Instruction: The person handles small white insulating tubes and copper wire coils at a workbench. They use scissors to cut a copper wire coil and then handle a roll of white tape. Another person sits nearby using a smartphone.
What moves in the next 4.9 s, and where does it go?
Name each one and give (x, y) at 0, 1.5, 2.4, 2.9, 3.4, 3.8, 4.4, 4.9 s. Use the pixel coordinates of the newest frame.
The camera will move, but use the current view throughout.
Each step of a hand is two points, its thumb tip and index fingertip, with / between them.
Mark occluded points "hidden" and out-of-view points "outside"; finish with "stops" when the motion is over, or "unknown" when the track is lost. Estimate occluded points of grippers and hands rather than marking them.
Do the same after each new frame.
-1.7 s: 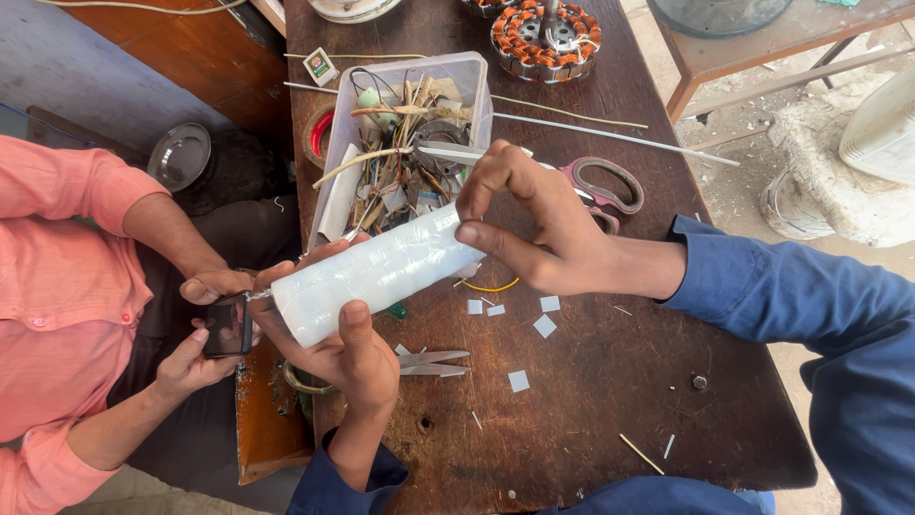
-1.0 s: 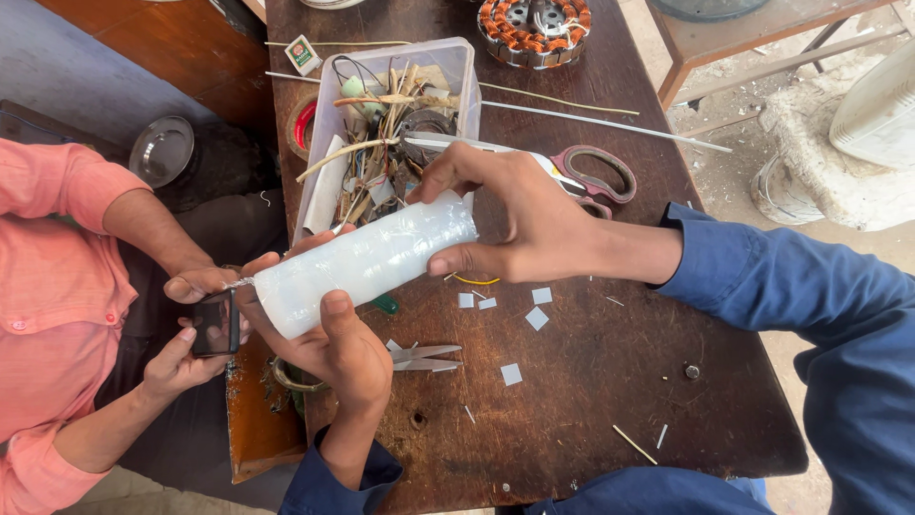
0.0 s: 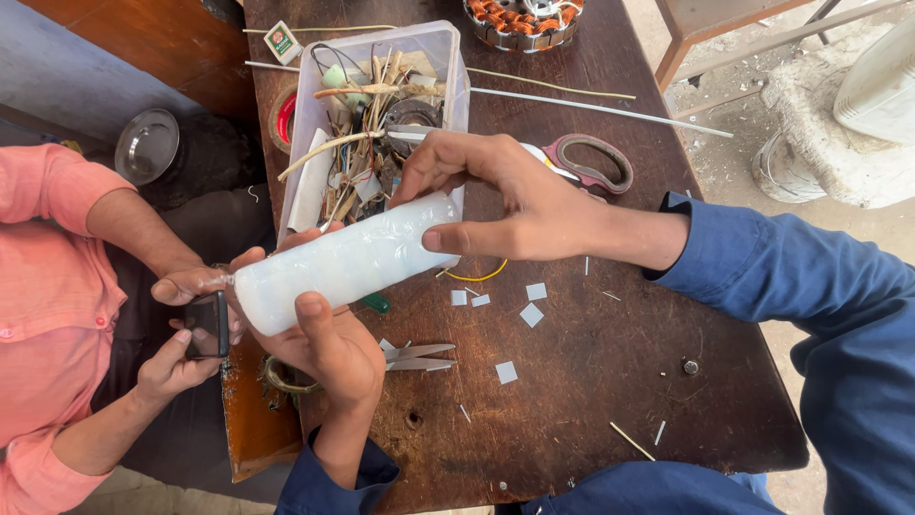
roll of white plastic wrap tape: (347, 263) (382, 268) (471, 281) (467, 283) (443, 311) (439, 270) (437, 282) (452, 289)
left hand: (311, 294)/(258, 255) (394, 289)/(262, 250) (500, 358)/(464, 405) (497, 352)/(496, 396) (470, 393)/(431, 390) (400, 379)/(355, 329) (395, 365)/(383, 292) (424, 369)/(410, 330)
right hand: (437, 234)/(412, 205) (445, 296)/(400, 221) (443, 322)/(404, 229) (430, 302)/(398, 228) (425, 292)/(391, 233) (455, 240)/(430, 198) (462, 272)/(431, 233) (460, 257)/(451, 231)

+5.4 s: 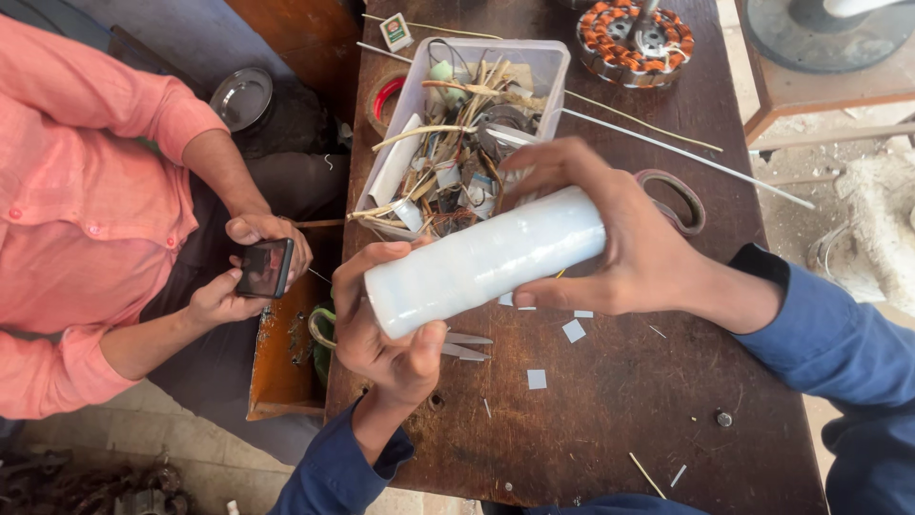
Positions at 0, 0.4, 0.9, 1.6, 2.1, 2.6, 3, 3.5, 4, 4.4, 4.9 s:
roll of white plastic wrap tape: (485, 262) (482, 262) (474, 271) (471, 268) (472, 266) (471, 263) (482, 221) (479, 165) (470, 175) stops
left hand: (435, 316)/(423, 271) (445, 307)/(425, 257) (466, 309)/(410, 247) (458, 307)/(399, 242) (471, 308)/(396, 239) (475, 299)/(399, 232) (445, 280)/(388, 212) (402, 289)/(396, 296) (545, 376)/(545, 369) (409, 364)/(568, 278) (481, 313)/(478, 298)
right hand: (519, 306)/(507, 168) (522, 294)/(506, 184) (532, 284)/(489, 201) (525, 285)/(492, 206) (528, 286)/(494, 201) (523, 288)/(500, 197) (524, 251)/(518, 173) (516, 199)/(525, 127) (502, 244)/(503, 155) (507, 239)/(507, 146) (510, 221)/(516, 133)

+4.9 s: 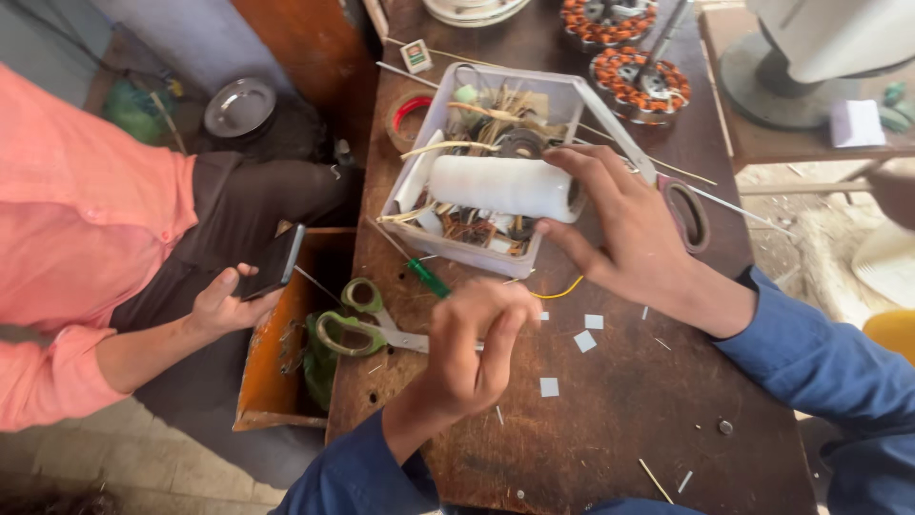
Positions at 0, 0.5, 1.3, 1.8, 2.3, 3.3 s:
roll of white plastic wrap tape: (503, 187) (486, 254) (449, 279) (475, 270) (452, 274) (482, 275)
left hand: (522, 312)/(520, 298) (378, 255)/(364, 192) (404, 280)/(393, 244) unknown
right hand: (539, 233)/(552, 153) (558, 301)/(577, 248) (531, 308)/(513, 220) (525, 311)/(506, 233) (532, 315)/(513, 219) (536, 303)/(534, 227)

